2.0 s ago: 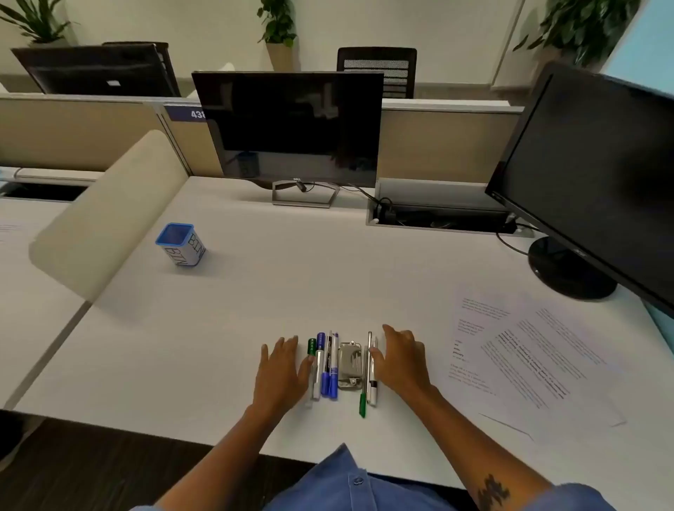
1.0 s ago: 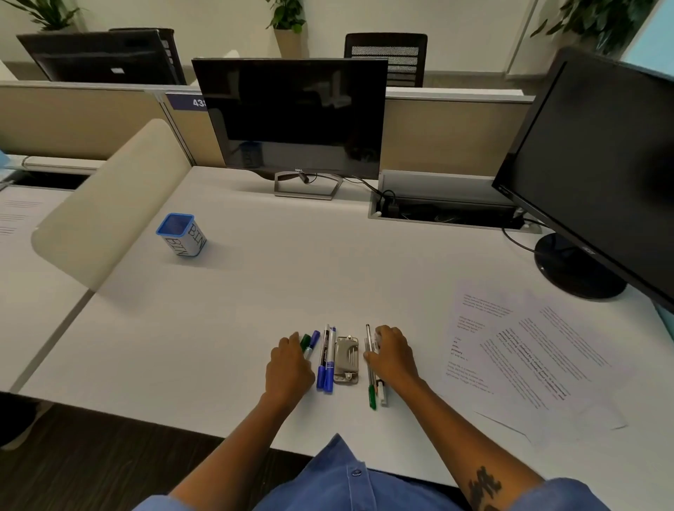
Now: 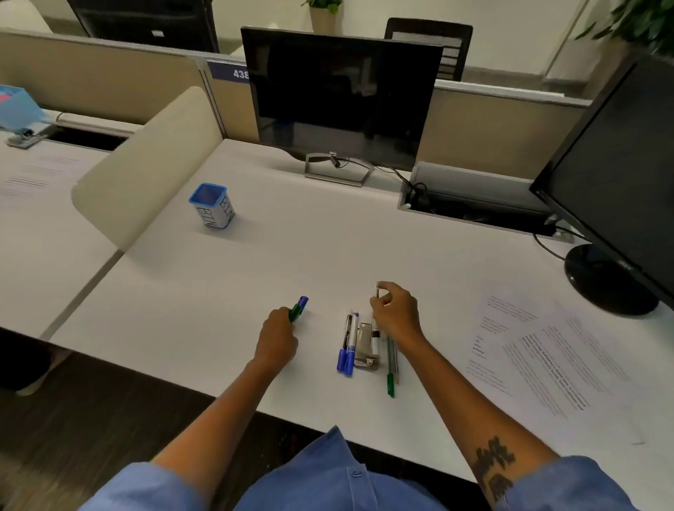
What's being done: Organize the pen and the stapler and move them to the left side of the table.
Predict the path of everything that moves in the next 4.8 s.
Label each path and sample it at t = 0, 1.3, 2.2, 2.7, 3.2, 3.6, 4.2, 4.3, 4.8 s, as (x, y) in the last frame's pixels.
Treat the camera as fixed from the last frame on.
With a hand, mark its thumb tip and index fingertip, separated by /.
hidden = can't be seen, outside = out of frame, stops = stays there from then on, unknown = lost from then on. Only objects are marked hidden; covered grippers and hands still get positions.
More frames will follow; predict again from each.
green-capped and blue-capped markers: (294, 314) (158, 288) (152, 289) (146, 296) stops
white marker with black band: (376, 327) (177, 304) (158, 293) (157, 296) stops
left hand: (285, 334)/(288, 323) (152, 296)/(158, 288) (149, 282)/(141, 271) (195, 279)/(179, 266) (316, 298)/(305, 284) (357, 322)/(342, 308) (356, 329)/(347, 317) (355, 329)/(345, 315) (348, 330)/(342, 328)
right hand: (376, 300)/(377, 286) (174, 288)/(189, 280) (163, 297)/(176, 285) (209, 286)/(219, 276) (318, 290)/(321, 279) (391, 329)/(393, 320) (394, 341)/(399, 324) (393, 340)/(400, 326) (395, 345)/(394, 339)

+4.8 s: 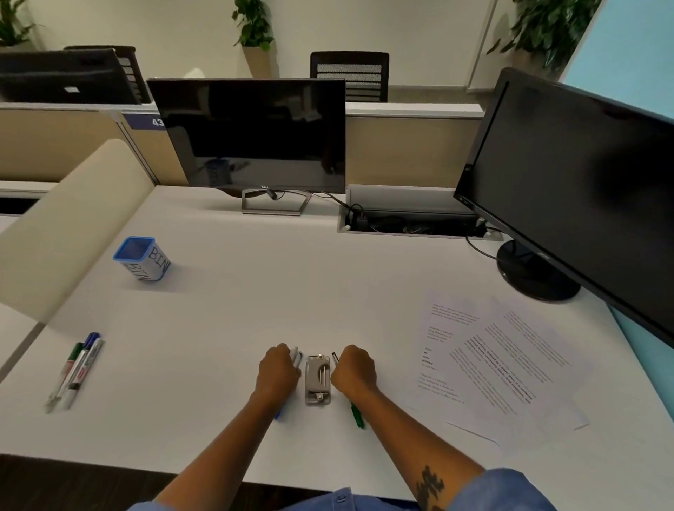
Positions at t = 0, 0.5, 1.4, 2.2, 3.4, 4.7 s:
pair of blue-capped pens: (289, 379) (280, 361) (231, 355) (155, 340) (47, 367) (48, 371)
green-capped pen and pencil: (349, 392) (338, 361) (330, 357) (274, 307) (112, 359) (77, 363)
left hand: (296, 366)/(289, 366) (283, 355)/(280, 362) (234, 351)/(232, 350) (168, 328)/(163, 322) (70, 347)/(60, 350) (66, 354)/(59, 353)
right hand: (345, 373)/(345, 366) (352, 363)/(348, 359) (344, 358)/(344, 355) (282, 316)/(285, 309) (116, 349)/(134, 343) (91, 370)/(109, 353)

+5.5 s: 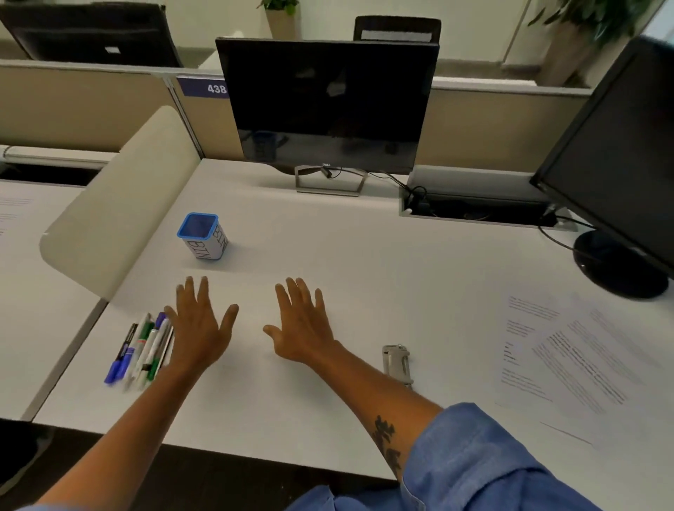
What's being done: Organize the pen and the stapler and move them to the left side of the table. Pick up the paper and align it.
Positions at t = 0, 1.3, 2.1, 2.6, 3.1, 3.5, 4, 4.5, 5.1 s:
stack of printed paper sheets: (579, 371) (531, 360) (516, 366) (513, 365) (518, 363) (518, 363) (525, 364) (525, 363) (557, 388)
left hand: (234, 308)/(204, 283) (520, 354)/(489, 317) (522, 361)/(496, 327) (522, 362)/(495, 327) (533, 383)/(497, 330) (536, 383)/(497, 330) (536, 383)/(498, 329) (530, 371)/(494, 327) (523, 349)/(498, 319)
right hand: (269, 325)/(283, 283) (608, 349)/(657, 342) (580, 368)/(623, 330) (577, 360)/(613, 319) (580, 331)/(608, 294) (578, 341)/(602, 293) (586, 335)/(599, 304) (601, 358)/(595, 338) (630, 372)/(620, 353)

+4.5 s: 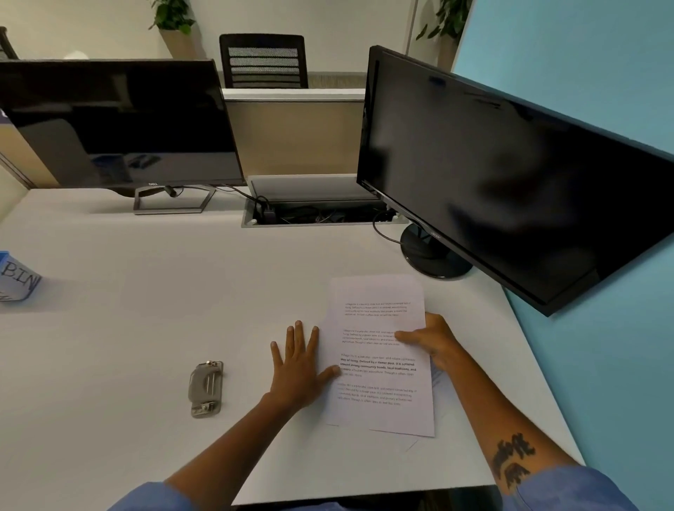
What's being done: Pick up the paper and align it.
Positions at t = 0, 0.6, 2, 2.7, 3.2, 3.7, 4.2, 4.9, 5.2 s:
stack of printed paper sheets: (377, 353) (403, 372) (384, 355) (362, 338) (349, 299) (341, 302) (341, 303) (296, 275) (316, 285)
left hand: (338, 364)/(312, 326) (333, 343)/(316, 317) (346, 323)/(327, 308) (325, 307)/(315, 294) (315, 278)/(304, 267) (311, 296)/(293, 278) (313, 301)/(294, 277) (275, 297)/(257, 282) (275, 303)/(261, 288)
right hand: (397, 340)/(399, 321) (421, 347)/(421, 331) (397, 328)/(399, 314) (382, 319)/(384, 307) (371, 285)/(380, 275) (358, 304)/(378, 284) (350, 309)/(377, 281) (361, 316)/(361, 301) (354, 312)/(363, 296)

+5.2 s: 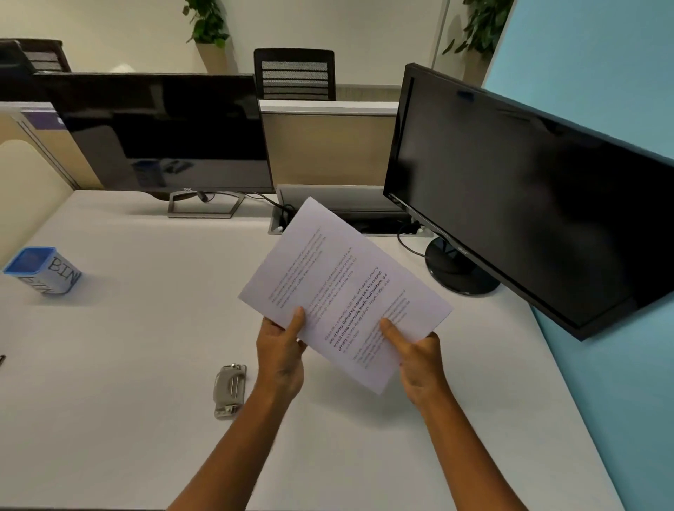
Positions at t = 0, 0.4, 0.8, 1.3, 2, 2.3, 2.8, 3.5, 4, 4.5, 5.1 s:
stack of printed paper sheets: (343, 295) (356, 316) (366, 314) (364, 327) (337, 297) (362, 306) (364, 309) (362, 330) (324, 294) (340, 297) (349, 337)
left hand: (303, 311)/(290, 296) (301, 319)/(305, 305) (314, 327)/(313, 316) (313, 338)/(310, 326) (302, 326)/(296, 314) (321, 345)/(312, 325) (336, 317)/(338, 295) (332, 338)/(331, 320) (311, 319)/(303, 303) (288, 312)/(280, 292) (305, 350)/(304, 334)
right hand: (380, 325)/(389, 309) (408, 327)/(416, 305) (411, 327)/(423, 311) (403, 336)/(412, 326) (391, 320)/(389, 303) (385, 315)/(391, 298) (396, 308)/(398, 294) (387, 336)/(386, 329) (389, 339)/(390, 328) (391, 320)/(396, 305) (393, 346)/(398, 338)

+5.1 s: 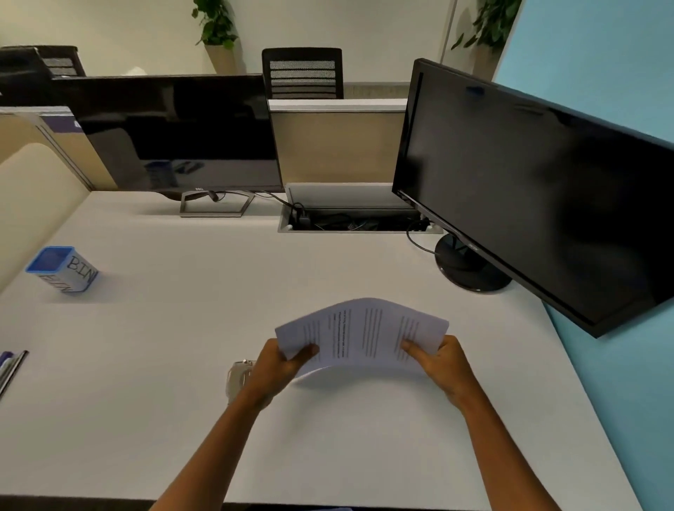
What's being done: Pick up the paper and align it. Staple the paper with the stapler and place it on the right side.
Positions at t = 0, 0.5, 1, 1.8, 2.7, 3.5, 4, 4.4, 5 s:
stack of printed paper sheets: (359, 333) (360, 337) (313, 310) (339, 361) (298, 389) (290, 386) stops
metal stapler (hole-punch style): (240, 382) (240, 382) (240, 382) (240, 382) (226, 386) (223, 384) (223, 383) (226, 379) (226, 374)
left hand: (316, 346)/(314, 330) (313, 346)/(313, 332) (282, 349)/(271, 331) (238, 356)/(246, 348) (227, 373)/(226, 363) (226, 375)/(231, 368) (231, 336)/(223, 330) (238, 341)/(220, 327) (232, 347)/(209, 330)
right hand: (403, 342)/(408, 334) (405, 345)/(409, 335) (402, 327)/(379, 320) (363, 363)/(363, 351) (320, 387)/(320, 376) (312, 386)/(314, 374) stops

